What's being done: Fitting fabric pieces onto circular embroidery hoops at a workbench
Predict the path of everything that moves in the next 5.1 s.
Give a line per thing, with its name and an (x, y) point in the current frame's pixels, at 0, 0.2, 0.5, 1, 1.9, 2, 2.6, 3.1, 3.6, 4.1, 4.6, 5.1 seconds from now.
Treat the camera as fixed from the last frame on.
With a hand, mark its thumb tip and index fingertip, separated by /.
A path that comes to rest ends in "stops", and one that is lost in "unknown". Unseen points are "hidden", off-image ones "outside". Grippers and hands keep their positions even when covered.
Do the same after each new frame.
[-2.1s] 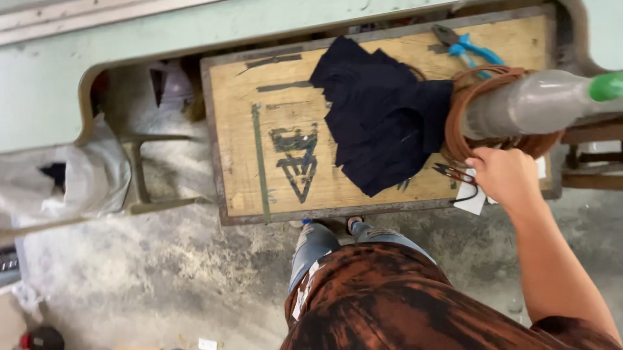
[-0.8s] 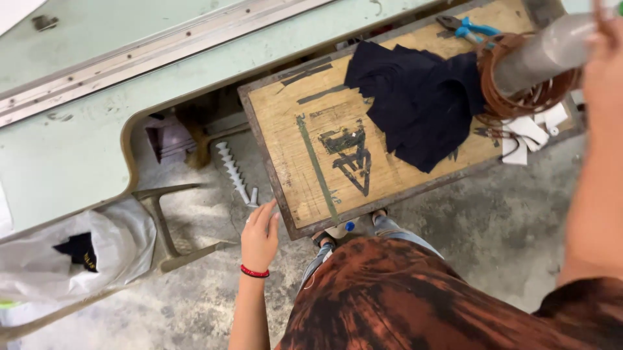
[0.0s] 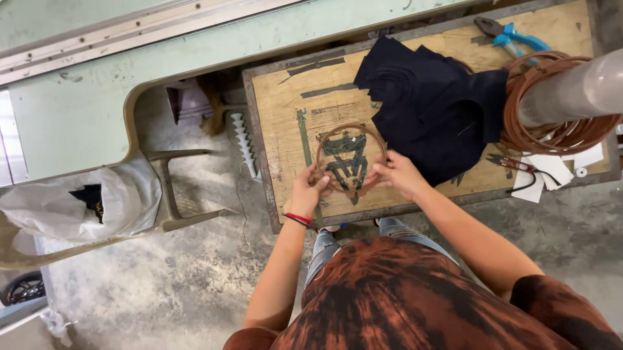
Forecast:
brown inner embroidery ring: (350, 157) (345, 148) (345, 149) (344, 149) (293, 114) stops
curved navy fabric piece: hidden hidden hidden hidden (460, 97) (462, 97) (470, 92) (358, 196) (352, 197) (345, 183) (347, 173) (354, 168)
left hand: (326, 175)/(320, 162) (324, 173)/(310, 155) (323, 172)/(310, 153) (329, 172)/(319, 152) (306, 149)/(303, 137) (311, 156)/(308, 145) (303, 188)/(302, 180) (356, 199)/(354, 166) (337, 191)/(331, 186) (335, 184)/(323, 167) (333, 178)/(323, 156) (346, 188)/(357, 164)
right hand: (371, 166)/(372, 156) (367, 153)/(371, 129) (369, 154)/(371, 130) (370, 157)/(376, 129) (455, 89)/(470, 91) (457, 88)/(472, 95) (485, 89)/(476, 80) (368, 188)/(364, 190) (364, 182)/(368, 132) (360, 176)/(357, 165) (367, 168)/(360, 155) (372, 166)/(367, 149)

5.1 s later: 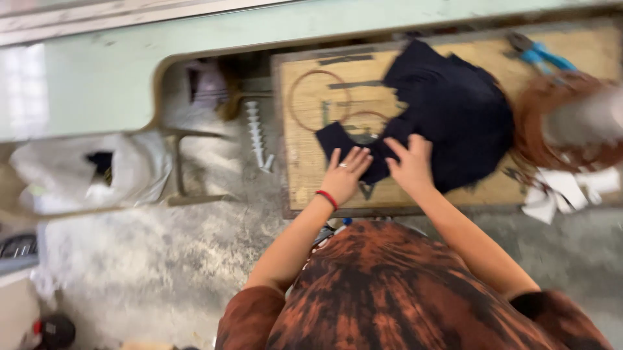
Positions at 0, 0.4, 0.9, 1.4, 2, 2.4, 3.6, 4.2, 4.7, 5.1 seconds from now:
brown inner embroidery ring: (319, 101) (319, 101) (319, 101) (380, 88) (372, 140) (372, 137) (369, 127) (369, 136) (373, 143) (371, 145)
left hand: (357, 178)/(372, 156) (372, 175)/(377, 156) (372, 177)/(379, 162) (375, 187)/(383, 168) (339, 161)/(337, 140) (355, 136)/(347, 118) (366, 128)/(353, 105) (359, 161)/(366, 139) (365, 163)/(367, 164) (362, 187)/(369, 172)
right hand: (387, 158)/(384, 141) (369, 153)/(371, 141) (356, 109)/(339, 102) (380, 106)/(379, 105) (384, 167)/(375, 165) (391, 124)/(393, 107) (372, 129)/(384, 105) (385, 158)/(381, 134) (381, 167)/(383, 167) (385, 170)/(380, 167)

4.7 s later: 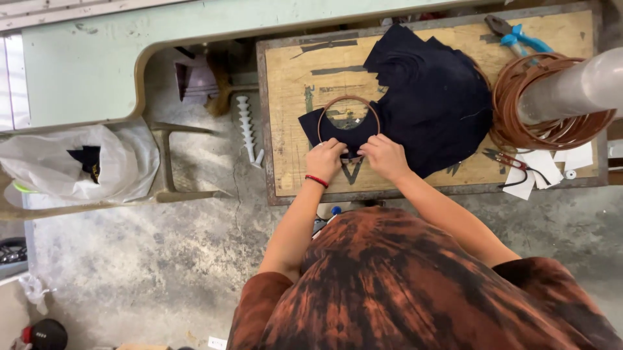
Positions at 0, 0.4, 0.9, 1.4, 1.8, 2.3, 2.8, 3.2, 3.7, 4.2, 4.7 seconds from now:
brown outer embroidery hoop: (349, 127) (347, 129) (349, 125) (418, 281) outside outside hidden hidden hidden hidden hidden
brown inner embroidery ring: (349, 126) (347, 128) (348, 126) (423, 288) outside outside hidden hidden hidden hidden hidden
curved navy fabric piece: (349, 140) (344, 141) (346, 137) (420, 269) outside outside hidden hidden hidden hidden hidden
brown outer embroidery hoop: hidden hidden hidden hidden hidden hidden hidden (548, 105) outside (415, 91) (350, 127)
brown inner embroidery ring: hidden hidden hidden hidden hidden hidden hidden (548, 104) outside (419, 84) (351, 123)
left hand: (344, 149)/(346, 150) (341, 172)/(347, 157) (337, 162)/(345, 151) (400, 228)/(403, 223) (458, 319)/(468, 307) (401, 268)/(405, 257) (302, 206)/(305, 195) (294, 186)/(296, 177) (309, 156)/(312, 148) (322, 115)/(339, 117) (332, 141)/(325, 139)
right hand: (359, 152)/(361, 152) (363, 155)/(359, 152) (361, 147)/(354, 148) (437, 258)/(435, 254) outside outside (481, 165)/(494, 150) (504, 110)/(506, 119) (576, 80)/(585, 93) (405, 130)/(403, 127) (375, 127)/(374, 108)

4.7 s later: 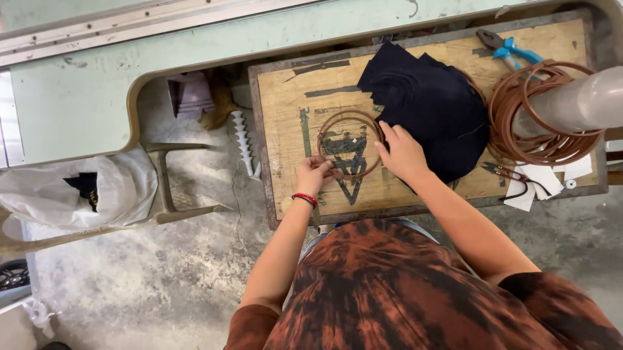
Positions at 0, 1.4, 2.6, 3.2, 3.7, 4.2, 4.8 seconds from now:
brown inner embroidery ring: (350, 142) (342, 147) (295, 104) stops
curved navy fabric piece: hidden hidden (447, 106) (366, 115) (348, 163) stops
left hand: (332, 161)/(324, 157) (343, 176)/(310, 148) (307, 154)/(308, 152) (329, 157)/(342, 148) (329, 157)/(290, 125) (356, 202)/(352, 168) (341, 191)/(351, 166)
right hand: (375, 148)/(373, 128) (372, 141)/(364, 116) (456, 85)/(470, 82) (369, 140)/(376, 121) (367, 157)/(387, 121) (367, 165)/(359, 152) (365, 168)/(358, 153)

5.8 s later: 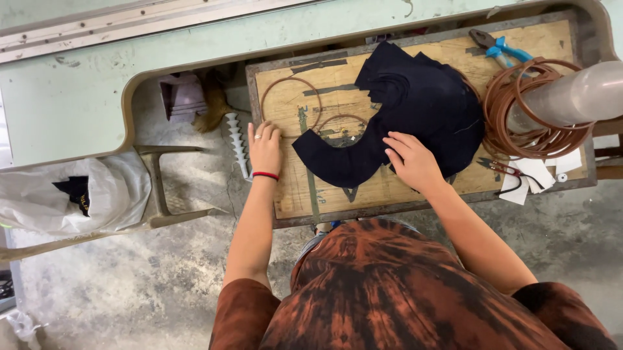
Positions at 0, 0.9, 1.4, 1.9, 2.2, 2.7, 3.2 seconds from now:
brown inner embroidery ring: (291, 108) (343, 143) stops
left hand: (278, 137)/(281, 127) (333, 171)/(311, 137) (338, 183)/(315, 140) stops
right hand: (387, 149)/(384, 138) (368, 165)/(368, 136) (364, 172)/(363, 140) (359, 175)/(353, 136) (359, 178)/(355, 137) (357, 180)/(354, 142) (357, 179)/(354, 143)

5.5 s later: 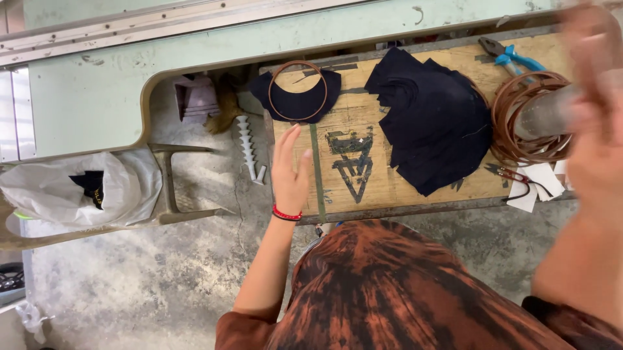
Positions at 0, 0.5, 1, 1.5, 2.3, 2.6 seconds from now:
brown embroidery hoop: (590, 53) (362, 160) (351, 141) (349, 142) (353, 148) (352, 148)
wide brown embroidery hoop: (594, 58) (442, 110) (571, 115) (539, 108) stops
left hand: (307, 150)/(299, 127) (332, 158)/(332, 144) (345, 172)/(363, 163) (327, 157)/(314, 140) (333, 167)/(323, 143) (334, 168)/(330, 145)
right hand: (544, 118)/(542, 108) (476, 123)/(467, 124) (548, 116)/(556, 111) (376, 147)/(382, 126) (378, 154)/(384, 132) (377, 154)/(385, 131)

